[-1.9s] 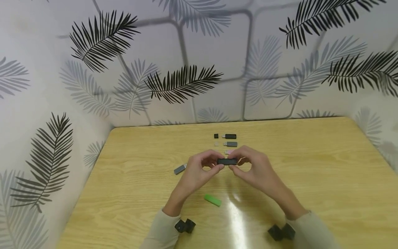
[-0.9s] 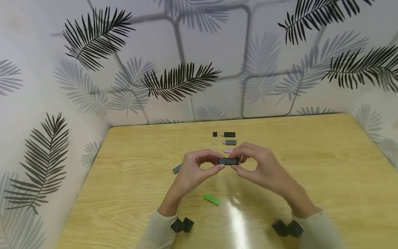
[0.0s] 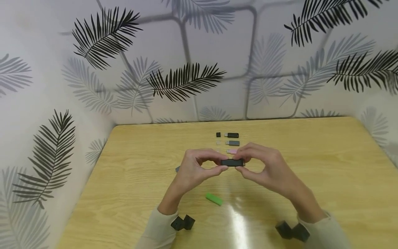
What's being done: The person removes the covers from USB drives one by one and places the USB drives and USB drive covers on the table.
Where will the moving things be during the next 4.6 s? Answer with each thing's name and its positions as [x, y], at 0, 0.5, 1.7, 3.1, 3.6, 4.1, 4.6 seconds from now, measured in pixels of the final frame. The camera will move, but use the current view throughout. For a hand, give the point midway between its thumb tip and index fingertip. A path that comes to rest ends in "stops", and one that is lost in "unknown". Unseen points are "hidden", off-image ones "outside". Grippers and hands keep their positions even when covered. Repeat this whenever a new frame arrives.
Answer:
black USB drive: [235, 163] [268, 148] [249, 150] [237, 161] stops
black USB cap: [224, 163] hidden [212, 153] [215, 159] [219, 162] stops
right hand: [234, 161] [261, 150] [247, 150] [236, 160] [237, 159] stops

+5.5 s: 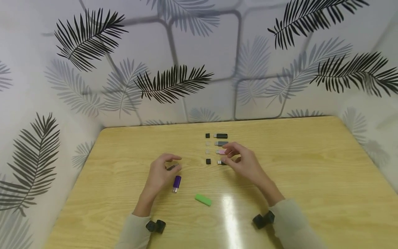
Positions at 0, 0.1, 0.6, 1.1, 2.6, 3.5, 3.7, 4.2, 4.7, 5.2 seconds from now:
gray USB drive: [170, 168] [170, 168] [171, 169] [173, 169] [195, 176] [199, 180] [200, 179] [200, 171] [203, 168] [210, 172]
clear USB cap: [177, 166] [177, 166] [177, 166] [179, 167] [201, 170] [200, 171] [200, 171] [198, 165] [198, 166] [203, 172]
left hand: [184, 160] [182, 161] [176, 165] [175, 167] [197, 168] [201, 169] [200, 168] [198, 164] [200, 164] [205, 169]
right hand: [221, 151] [220, 152] [214, 155] [204, 162] [201, 166] [203, 167] [203, 168] [204, 169] [207, 164] [211, 170]

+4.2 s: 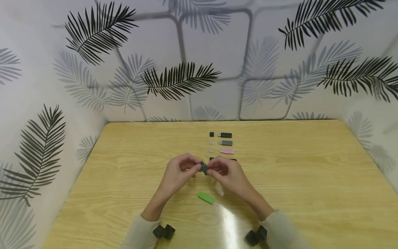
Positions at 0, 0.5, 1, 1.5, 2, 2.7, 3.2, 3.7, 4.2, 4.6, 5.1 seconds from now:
gray USB drive: [205, 169] [208, 166] [214, 170] [220, 174] [238, 172] [238, 171] [233, 170] stops
clear USB cap: [201, 163] [201, 164] [206, 170] [211, 174] [199, 167] [206, 171] [210, 171] stops
left hand: [202, 162] [204, 162] [209, 167] [213, 172] [204, 166] [208, 168] [211, 167] [212, 167] [213, 167] [211, 166] [203, 162]
right hand: [207, 167] [211, 162] [214, 168] [220, 172] [235, 170] [236, 169] [232, 168] [231, 167] [232, 168] [232, 167] [232, 162]

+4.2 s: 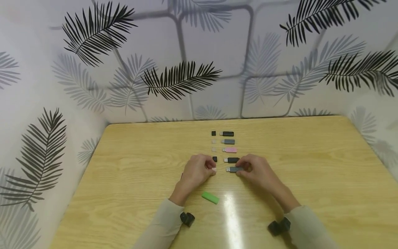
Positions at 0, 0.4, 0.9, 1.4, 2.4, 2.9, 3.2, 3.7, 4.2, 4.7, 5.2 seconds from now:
purple USB drive: hidden hidden hidden [184, 183] [185, 178] [191, 174] [195, 172] [199, 174] [207, 173] [216, 177] [222, 179]
clear USB cap: hidden hidden hidden hidden hidden hidden hidden hidden [199, 174] [207, 177] [213, 178]
left hand: [216, 166] [214, 165] [206, 162] [195, 165] [190, 174] [195, 170] [199, 168] [202, 170] [204, 170] [210, 173] [214, 176]
right hand: [235, 167] [235, 166] [235, 161] [237, 156] [223, 164] [212, 168] [207, 168] [205, 169] [213, 169] [219, 174] [220, 177]

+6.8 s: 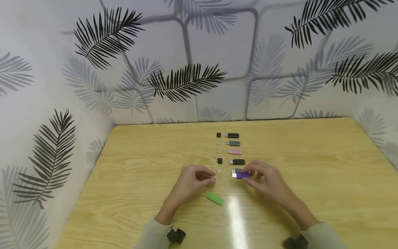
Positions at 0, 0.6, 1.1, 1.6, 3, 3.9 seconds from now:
green USB drive: [217, 199] [217, 199] [217, 199] [217, 199] [217, 199] [224, 196]
left hand: [214, 174] [214, 175] [216, 178] [219, 176] [213, 183] [218, 190]
right hand: [240, 173] [240, 177] [239, 178] [239, 178] [238, 175] [234, 178]

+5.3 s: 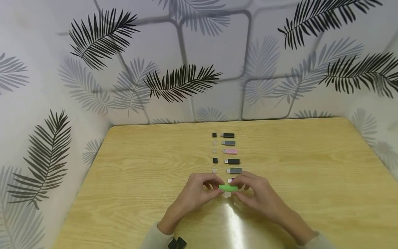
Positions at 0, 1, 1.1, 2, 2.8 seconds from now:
green USB drive: [231, 187] [240, 183] [239, 184] [238, 190] [239, 192]
green USB cap: [222, 187] [206, 179] [208, 180] [215, 190] [214, 190]
left hand: [223, 183] [208, 176] [209, 176] [216, 186] [215, 186]
right hand: [229, 185] [239, 180] [239, 181] [237, 187] [238, 188]

